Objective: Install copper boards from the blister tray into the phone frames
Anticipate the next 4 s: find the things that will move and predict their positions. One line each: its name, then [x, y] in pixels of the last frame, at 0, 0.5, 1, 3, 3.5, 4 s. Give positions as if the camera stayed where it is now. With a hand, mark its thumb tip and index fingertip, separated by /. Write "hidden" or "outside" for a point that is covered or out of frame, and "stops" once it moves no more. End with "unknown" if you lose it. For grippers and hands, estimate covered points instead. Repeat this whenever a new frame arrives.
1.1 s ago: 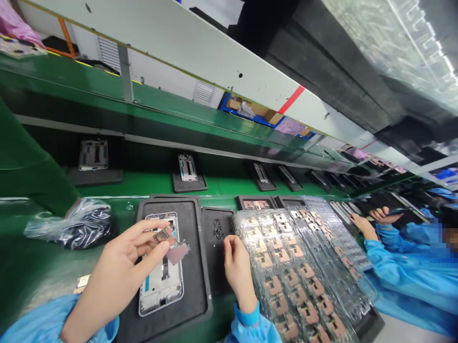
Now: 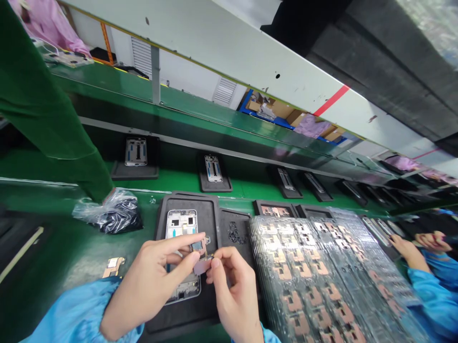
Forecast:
copper circuit board: [201, 256] [201, 258] [220, 269] [175, 216] [173, 217] [178, 216]
left hand: [199, 250]/[205, 236] [199, 248]/[202, 235] [213, 256]/[206, 250] unknown
right hand: [214, 253]/[211, 265] [219, 256]/[212, 266] [225, 292]/[228, 253] [176, 221]/[174, 221] [174, 221]/[170, 219] [186, 225]/[172, 217]

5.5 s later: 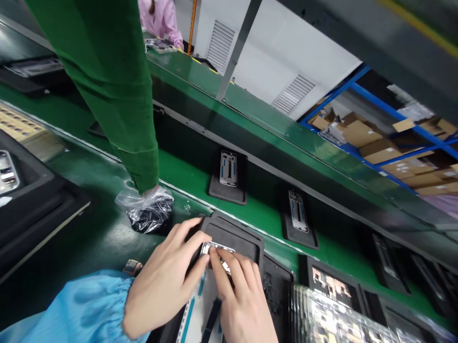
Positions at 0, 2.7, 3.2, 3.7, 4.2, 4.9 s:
black tray with phone frame: [229, 175] [207, 280] [206, 286] [222, 320] stops
left hand: [203, 247]/[211, 241] [243, 235]/[233, 213] [219, 231]/[224, 210] outside [251, 339]/[233, 315] outside
right hand: [226, 277]/[208, 249] outside outside outside [267, 306]/[268, 315] outside

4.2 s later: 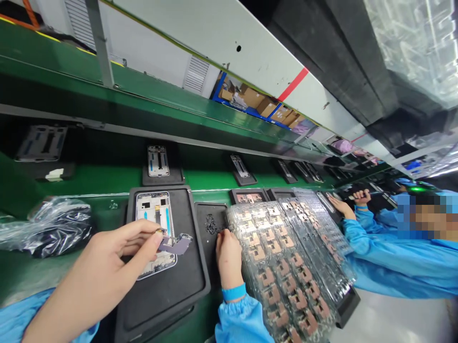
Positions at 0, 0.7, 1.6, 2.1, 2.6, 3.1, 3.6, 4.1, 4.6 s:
copper circuit board: [172, 243] [152, 288] [164, 276] [147, 233] [149, 235] [170, 250] stops
left hand: [164, 237]/[162, 239] [186, 250]/[179, 267] [181, 255]/[183, 272] [160, 221]/[160, 227] [162, 234]/[168, 215] [175, 272]/[174, 284] [176, 268]/[175, 281] [178, 257]/[181, 258] [174, 262]/[177, 267]
right hand: [214, 232]/[217, 236] [196, 257]/[185, 262] [191, 254]/[188, 270] [216, 244]/[210, 243] [188, 268]/[185, 276] [192, 270]/[185, 281] [189, 268]/[185, 281] [190, 255]/[187, 269] [188, 253]/[185, 268]

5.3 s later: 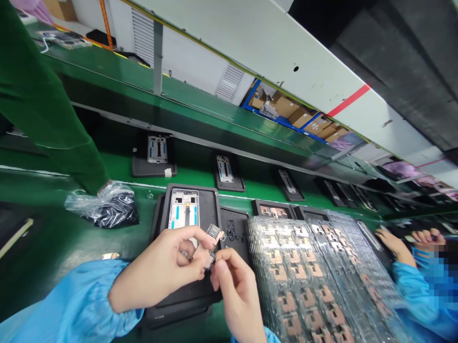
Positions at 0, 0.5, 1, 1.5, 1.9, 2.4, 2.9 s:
copper circuit board: [210, 244] [206, 248] [233, 210] [179, 198] stops
left hand: [208, 259]/[211, 252] [191, 251]/[206, 252] [189, 218]/[192, 199] [180, 254]/[207, 248] [188, 265]/[213, 249] [176, 260]/[211, 243] [168, 229]/[178, 195]
right hand: [218, 254]/[211, 269] [229, 253]/[226, 247] [233, 217]/[234, 206] [186, 202]/[179, 197] [184, 201]/[176, 197] [186, 199]/[179, 196] [213, 197]/[198, 188]

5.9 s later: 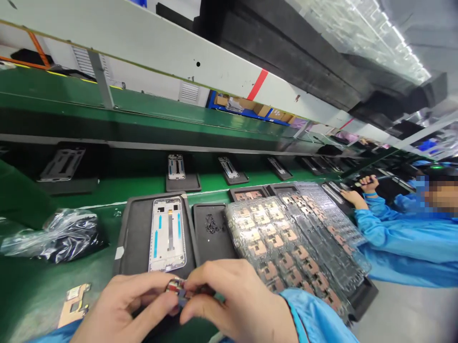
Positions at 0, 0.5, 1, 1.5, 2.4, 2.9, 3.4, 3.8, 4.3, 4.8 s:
copper circuit board: [177, 289] [158, 245] [159, 246] [159, 263] [159, 262] [159, 261] [176, 234] [199, 203] [161, 203] [161, 204]
left hand: [175, 291]/[180, 286] [150, 236]/[151, 241] [156, 235]/[156, 243] [164, 241]/[173, 249] [164, 241]/[172, 249] [161, 241]/[170, 241] [165, 223]/[172, 235] [174, 220]/[180, 211] [177, 267]/[190, 249] [181, 268]/[194, 245]
right hand: [178, 319]/[182, 292] [216, 239]/[218, 234] [215, 236]/[216, 233] [167, 261]/[178, 270] [172, 261]/[177, 273] [172, 255]/[173, 271] [182, 256]/[188, 224] [206, 198]/[195, 193] [163, 208]/[160, 207] [161, 210]/[156, 208]

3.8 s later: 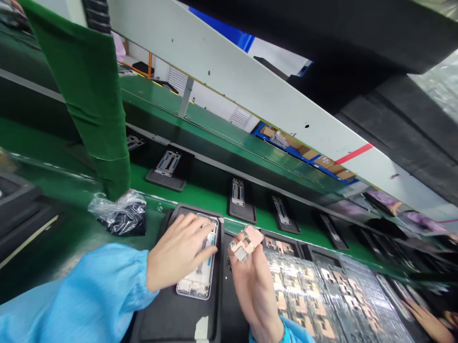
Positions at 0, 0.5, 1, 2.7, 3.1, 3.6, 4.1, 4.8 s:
copper circuit board: [245, 243] [205, 222] [203, 222] [207, 224] [207, 224] [213, 232] [214, 231] [205, 230]
taped black tray with phone frame: [188, 273] [188, 273] [188, 273] [191, 267] [190, 276] [194, 292] [196, 288] [182, 294]
black tray with phone frame: [171, 168] [171, 168] [171, 168] [197, 173] [198, 179] [198, 182] [197, 179] [182, 176]
left hand: [216, 248]/[220, 240] [211, 306]/[226, 292] [214, 310]/[231, 288] [182, 168]/[180, 169] [184, 177]/[181, 175] [188, 181]/[184, 178] [183, 182]/[180, 178] [173, 182]/[170, 178]
right hand: [257, 242]/[243, 230] [205, 227]/[202, 225] [201, 228]/[197, 223] [216, 275]/[223, 271] [218, 285]/[228, 278] [228, 286]/[237, 291] [218, 286]/[226, 283] [211, 289]/[217, 281]

